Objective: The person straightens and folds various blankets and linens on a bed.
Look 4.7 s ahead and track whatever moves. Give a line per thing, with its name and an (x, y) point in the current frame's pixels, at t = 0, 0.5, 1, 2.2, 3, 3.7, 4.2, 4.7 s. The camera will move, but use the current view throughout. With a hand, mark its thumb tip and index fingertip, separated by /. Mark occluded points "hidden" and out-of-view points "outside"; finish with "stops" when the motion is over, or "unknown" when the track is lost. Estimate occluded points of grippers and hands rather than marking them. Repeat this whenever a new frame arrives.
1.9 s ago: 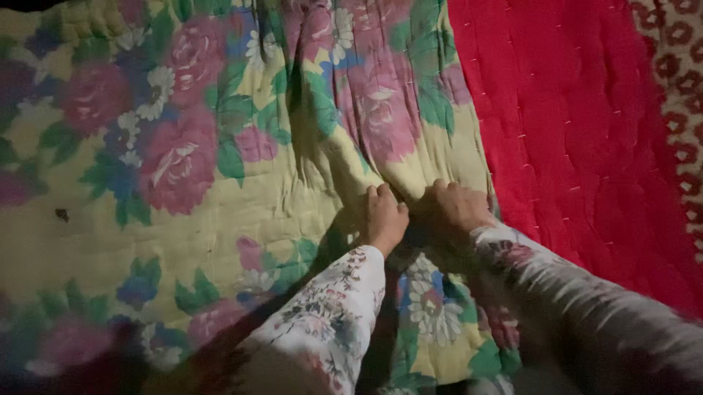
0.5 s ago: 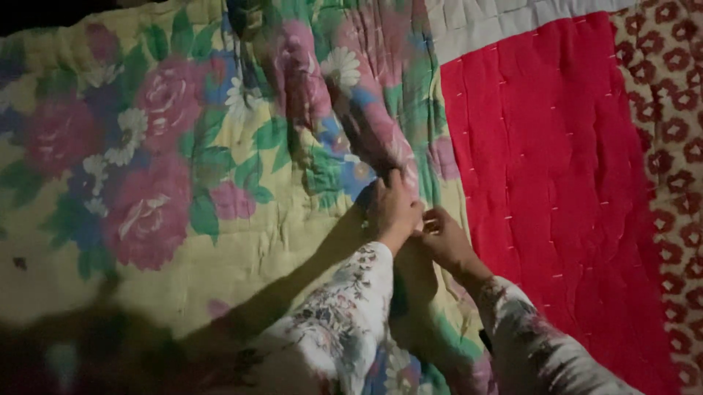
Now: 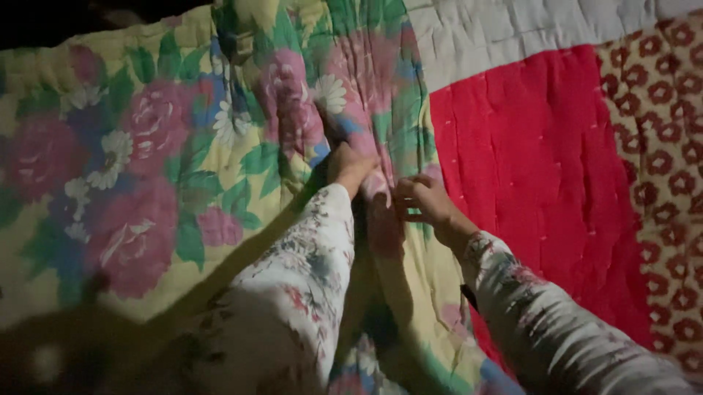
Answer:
floral patchwork quilt: (330, 247) (323, 230) (308, 226) (321, 199) (319, 245) (323, 274) (341, 279) (333, 289)
left hand: (377, 159)/(349, 149) (361, 165)/(352, 133) (362, 125)/(355, 119) (378, 36)/(371, 10) (402, 227)/(368, 180) (413, 296)/(368, 253) (451, 322)/(408, 271) (443, 336)/(414, 285)
right hand: (402, 185)/(397, 187) (372, 113)/(392, 106) (394, 109)/(400, 111) (391, 103)/(384, 107) (411, 189)/(414, 183) (457, 283)/(461, 282) (492, 293)/(504, 287) (469, 306)/(496, 299)

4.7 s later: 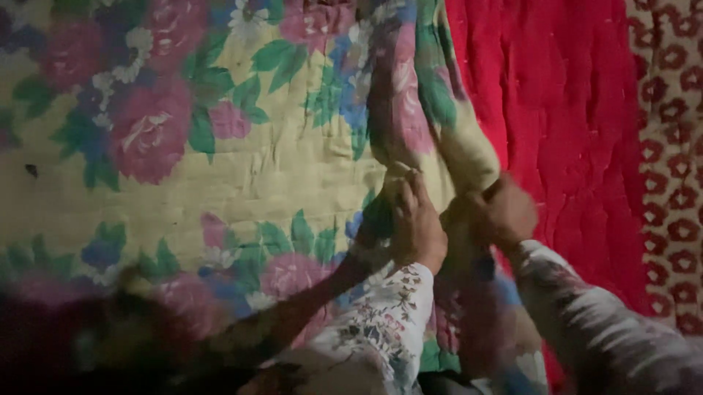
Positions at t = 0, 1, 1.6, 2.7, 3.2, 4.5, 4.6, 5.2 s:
floral patchwork quilt: (335, 176) (348, 191) (371, 194) (391, 200) (381, 187) (405, 164) (400, 162) (403, 151)
left hand: (436, 224)/(411, 169) (467, 321)/(460, 264) (510, 292)/(468, 268) (539, 263)/(494, 251) (523, 232)/(494, 210) (518, 129)/(503, 103) (514, 121)/(491, 105) (498, 67)/(474, 42)
right hand: (464, 198)/(493, 196) (493, 268)/(516, 264) (550, 289)/(544, 300) (565, 287)/(602, 280) (565, 244)/(573, 238) (590, 130)/(625, 119) (577, 127)/(622, 101) (565, 54)/(594, 32)

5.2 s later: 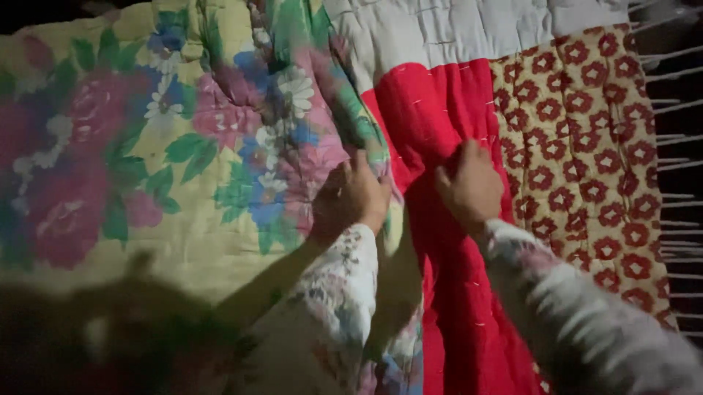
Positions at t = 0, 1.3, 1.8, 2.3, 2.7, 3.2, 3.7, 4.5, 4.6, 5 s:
floral patchwork quilt: (286, 263) (283, 226) (288, 231) (282, 250) (280, 272) (279, 288) (274, 282) (324, 307) (333, 311) (337, 316)
left hand: (384, 178)/(361, 154) (401, 103)/(366, 85) (394, 103)/(387, 76) (414, 154)/(392, 108) (419, 280)/(394, 229) (406, 322)/(406, 282) (467, 374)/(434, 338) outside/(494, 357) outside/(496, 363) (505, 363)/(476, 345)
right hand: (437, 175)/(462, 156) (428, 87)/(459, 61) (463, 58)/(483, 58) (461, 85)/(468, 98) (481, 280)/(511, 279) (481, 339)/(526, 325) (504, 318)/(518, 310) (576, 351)/(590, 348) (584, 361)/(596, 356) outside

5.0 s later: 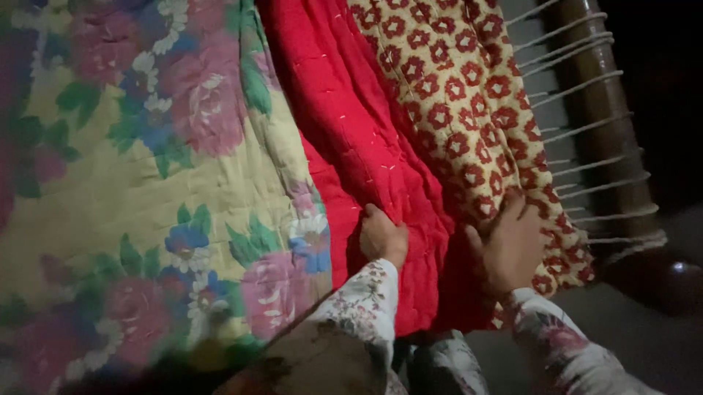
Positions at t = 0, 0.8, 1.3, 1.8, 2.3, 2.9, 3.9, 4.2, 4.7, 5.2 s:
floral patchwork quilt: (209, 192) (203, 183) (196, 160) (208, 141) (211, 134) (206, 121) (209, 162) (210, 165) (206, 170) (212, 179)
left hand: (402, 223)/(374, 214) (383, 154)/(339, 152) (389, 138)/(348, 129) (338, 48)/(296, 39) (339, 24)/(299, 26) outside (391, 110)/(374, 84) (401, 136)/(386, 101) (414, 189)/(410, 151) (446, 205)/(432, 175)
right hand: (473, 227)/(518, 196) (430, 143)/(471, 114) (448, 117)/(489, 89) (385, 32)/outside (398, 24)/(433, 2) outside (432, 90)/(470, 76) (494, 82)/(520, 67) (508, 154)/(533, 126) (491, 202)/(521, 186)

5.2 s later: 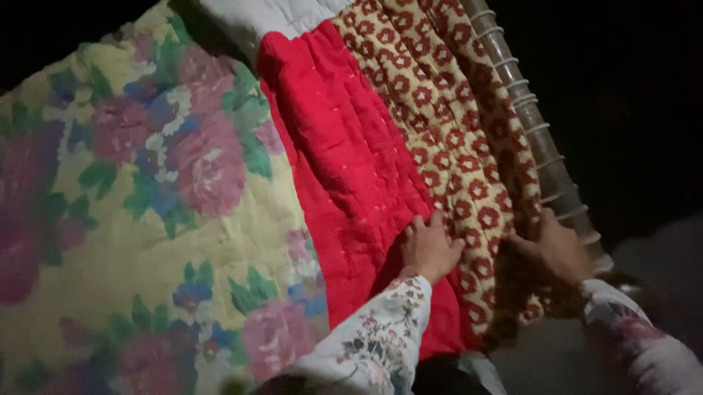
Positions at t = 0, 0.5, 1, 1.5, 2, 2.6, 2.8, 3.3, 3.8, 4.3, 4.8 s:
floral patchwork quilt: (214, 241) (243, 250) (253, 259) (226, 259) (223, 259) (225, 260) (217, 261) (210, 252) (202, 259) (202, 248) (199, 251)
left hand: (461, 244)/(441, 213) (543, 280)/(501, 233) (513, 265)/(485, 234) (411, 294)/(378, 277) (395, 289)/(393, 283) (404, 284)/(399, 284) (369, 299)/(346, 285) (349, 291)/(338, 285) (350, 292)/(342, 290) (271, 315)/(252, 310) (280, 313)/(271, 307)
right hand: (511, 236)/(541, 214) (559, 270)/(575, 238) (576, 275)/(580, 232) (442, 288)/(423, 269) (432, 274)/(429, 268) (445, 280)/(435, 268) (422, 301)/(401, 276) (371, 304)/(378, 291) (352, 288)/(375, 285) (316, 280)/(323, 268) (293, 290)/(298, 282)

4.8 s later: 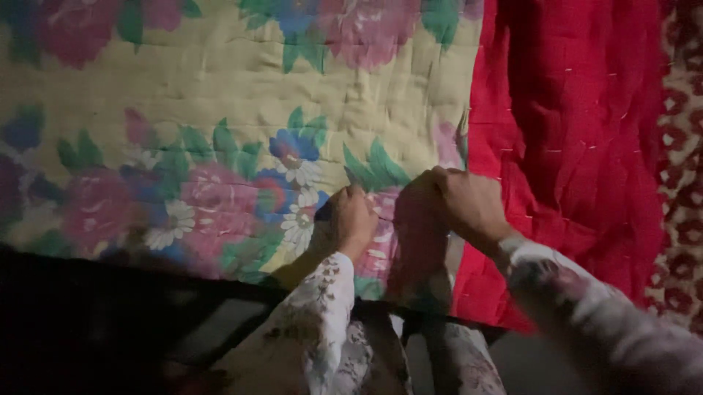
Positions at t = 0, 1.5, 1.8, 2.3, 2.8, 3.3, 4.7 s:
floral patchwork quilt: (324, 93) (296, 97) (283, 98) (287, 94) (299, 74) (290, 71) (306, 66)
left hand: (370, 207)/(361, 196) (295, 187)/(288, 186) (297, 182)/(293, 185) (281, 173)/(271, 167) (290, 76)/(270, 53) (295, 72)/(283, 35) outside/(280, 6)
right hand: (431, 186)/(433, 180) (321, 179)/(319, 168) (314, 178)/(331, 175) (317, 129)/(339, 116) (339, 74)/(351, 30) (296, 56)/(307, 53) outside

